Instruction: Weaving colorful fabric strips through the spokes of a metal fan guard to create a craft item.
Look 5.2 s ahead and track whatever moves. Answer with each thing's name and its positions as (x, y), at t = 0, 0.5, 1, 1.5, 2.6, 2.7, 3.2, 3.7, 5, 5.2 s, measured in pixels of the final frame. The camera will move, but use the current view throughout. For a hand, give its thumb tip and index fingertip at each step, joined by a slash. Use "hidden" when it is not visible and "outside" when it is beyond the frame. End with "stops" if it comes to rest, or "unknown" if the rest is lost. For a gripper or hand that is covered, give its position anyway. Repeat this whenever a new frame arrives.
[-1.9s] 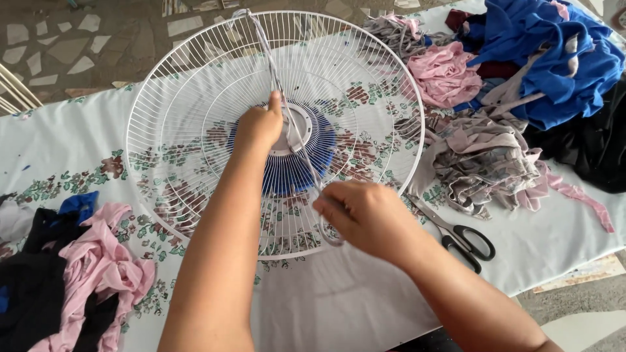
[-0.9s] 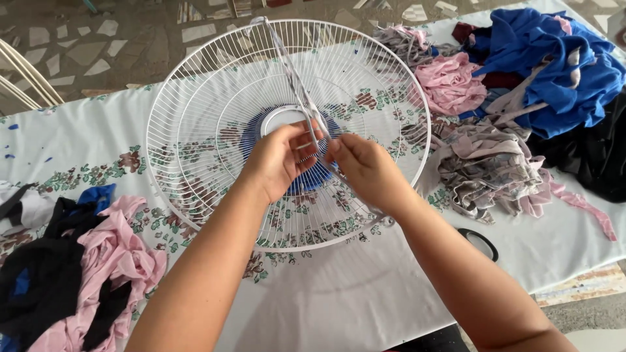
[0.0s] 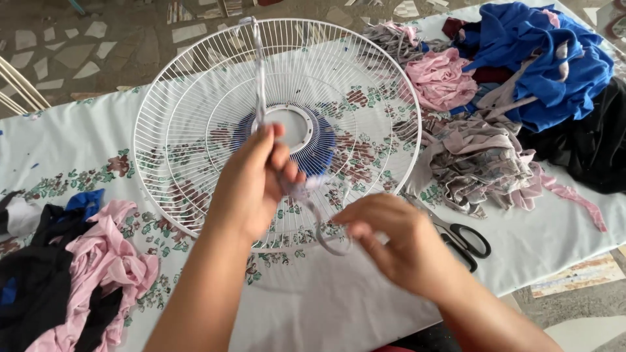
thin lavender-gray fabric strip: (262, 127) (300, 167) (295, 161) (296, 165) (288, 165) (289, 164) (294, 162) (299, 157) (288, 156) (286, 156)
left hand: (265, 129)/(282, 133) (353, 328)/(366, 323) (311, 255)/(319, 243) (292, 301)/(309, 291) (309, 261)/(328, 256) (310, 261)/(331, 259) (319, 272)/(325, 269) (324, 268)/(337, 262) (305, 248)/(323, 264) (302, 262)/(324, 260)
right hand: (344, 231)/(339, 226) (329, 234)/(312, 248) (326, 272)/(313, 289) (353, 265)/(345, 286) (323, 318)/(330, 332) (326, 315)/(327, 315) (348, 251)/(340, 241) (348, 249)/(340, 239) (315, 243)/(317, 243) (315, 237)/(315, 237)

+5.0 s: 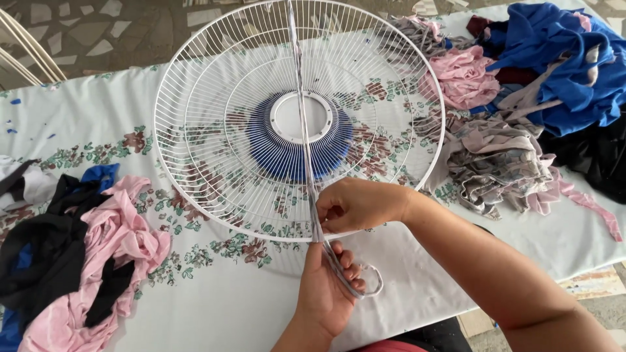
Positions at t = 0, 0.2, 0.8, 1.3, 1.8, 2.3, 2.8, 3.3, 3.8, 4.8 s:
white wire fan guard: (299, 118) (302, 117) (304, 116) (306, 114) (312, 115) (306, 114) stops
thin lavender-gray fabric strip: (305, 142) (305, 141) (302, 133) (301, 136) (314, 110) (303, 106) (300, 129) stops
left hand: (317, 234)/(335, 251) (313, 248)/(336, 247) (307, 209)/(294, 208) (298, 218)/(293, 214) (293, 207)/(295, 183) (295, 213)/(293, 205) (289, 211)/(290, 203) (293, 213)/(295, 212) (294, 213)/(294, 206) (308, 218)/(306, 224)
right hand: (330, 230)/(331, 229) (331, 223)/(331, 223) (303, 211)/(296, 192) (367, 185)/(348, 192) (280, 159)/(264, 160) (258, 163)/(255, 153) (303, 220)/(302, 211) (307, 227)/(305, 213) (309, 202)/(291, 199) (321, 215)/(318, 214)

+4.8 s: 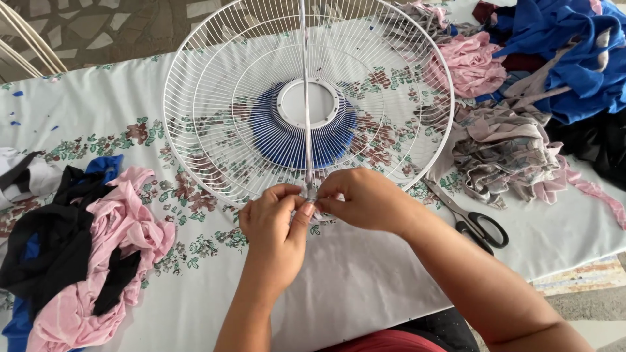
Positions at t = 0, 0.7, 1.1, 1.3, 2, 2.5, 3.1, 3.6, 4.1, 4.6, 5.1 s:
thin lavender-gray fabric strip: (307, 119) (316, 123) (310, 124) (317, 123) (315, 120) (320, 113) (326, 100) stops
pale pink fabric strip: hidden hidden hidden hidden hidden hidden (509, 110) (530, 67) (268, 114) (250, 134) (517, 172)
left hand: (311, 209)/(309, 215) (322, 206)/(318, 211) (310, 186)/(296, 168) (322, 180)/(314, 146) (318, 176)/(302, 161) (333, 220)/(334, 195) (437, 205)/(449, 167) (432, 105)/(437, 98) (97, 159)/(115, 154) (95, 192)/(117, 193) (437, 280)/(428, 274)
right hand: (325, 205)/(322, 205) (358, 189)/(358, 207) (338, 247)/(347, 257) (332, 263)/(338, 267) (345, 261)/(338, 247) (372, 218)/(364, 217) (482, 137)/(483, 128) (498, 109)/(477, 77) (425, 95)/(417, 108) (440, 74)/(427, 85) (370, 242)/(348, 221)

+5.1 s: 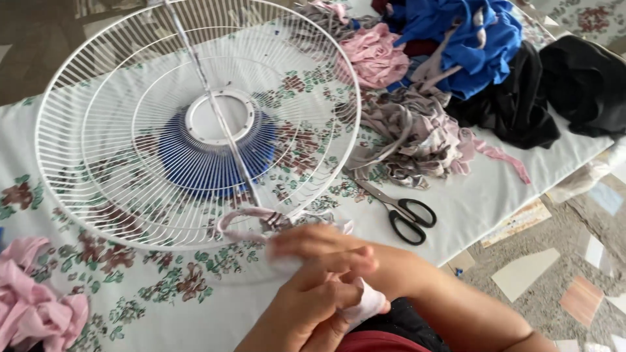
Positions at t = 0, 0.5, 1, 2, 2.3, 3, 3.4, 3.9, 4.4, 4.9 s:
pale pink fabric strip: (357, 303) (347, 258) (288, 272) stops
gray and pink patterned fabric strip: hidden hidden hidden (409, 148) (413, 144) (291, 205) (288, 248) (268, 278) (261, 257) (271, 245)
plain gray fabric strip: hidden (392, 146) (405, 60) (424, 70) stops
left hand: (373, 310)/(363, 307) (320, 293)/(311, 290) (325, 252)/(327, 244) (260, 275)/(250, 242) (301, 296)/(285, 286) (223, 226)/(217, 209) (214, 273)/(212, 251) (237, 312)/(240, 287) (152, 319)/(124, 282) (173, 330)/(176, 312)
right hand: (305, 276)/(278, 258) (418, 177)/(395, 167) (436, 41)/(438, 32) (439, 139)/(417, 128) (416, 141)/(421, 133) (402, 201)/(387, 190) (421, 159)/(398, 143) (307, 264)/(283, 236) (391, 192)/(383, 187) (427, 138)/(422, 136)

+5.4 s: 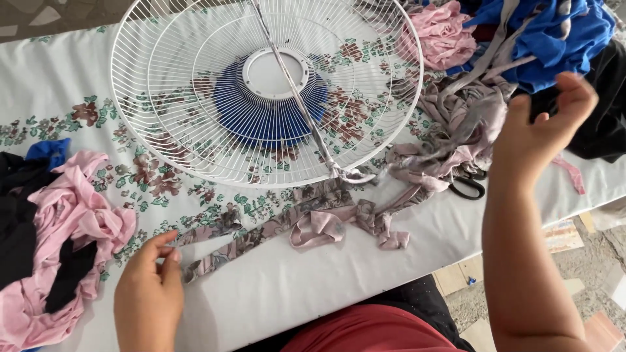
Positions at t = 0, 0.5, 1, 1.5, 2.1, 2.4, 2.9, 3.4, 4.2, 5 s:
pale pink fabric strip: (321, 229) (349, 215) (360, 244) stops
gray and pink patterned fabric strip: (269, 225) (269, 223) (313, 223) (331, 210) (349, 195) (346, 188) (329, 201) (337, 189) (319, 173) (326, 157)
left hand: (173, 261)/(173, 239) (200, 256)/(197, 240) (302, 232)/(299, 225) (313, 231)/(318, 216) (333, 246)/(328, 220) (347, 223)/(341, 215) (327, 220)/(330, 207) (335, 210)/(323, 200) (310, 172)/(309, 164) (331, 152)/(332, 149)
right hand: (521, 107)/(560, 79) (371, 217)/(364, 215) (356, 222)/(352, 215) (353, 224)/(346, 179) (362, 181)/(361, 194) (350, 212)/(357, 222) (350, 203)/(335, 177) (351, 206)/(348, 197) (338, 166)/(326, 159) (334, 154)/(335, 142)

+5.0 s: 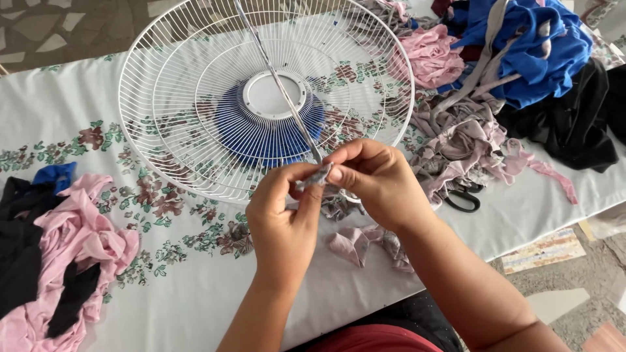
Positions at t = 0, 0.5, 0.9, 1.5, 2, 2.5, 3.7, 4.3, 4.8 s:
gray and pink patterned fabric strip: (318, 178) (313, 147) (342, 140) (306, 179) (359, 188) (290, 137) (322, 165) (305, 148) (328, 170)
left hand: (321, 174)/(321, 171) (267, 167)/(265, 164) (328, 221)/(336, 236) (283, 191)/(301, 192) (383, 260)/(384, 266) (284, 174)/(291, 172) (337, 218)/(337, 216) (279, 188)/(290, 182) (325, 214)/(339, 208)
right hand: (325, 175)/(326, 164) (366, 128)/(364, 126) (336, 41)/(334, 37) (292, 155)/(278, 177) outside/(340, 17) (286, 60)/(290, 48) (288, 24)/(304, 55) (312, 64)/(324, 61) (328, 50)/(329, 75)

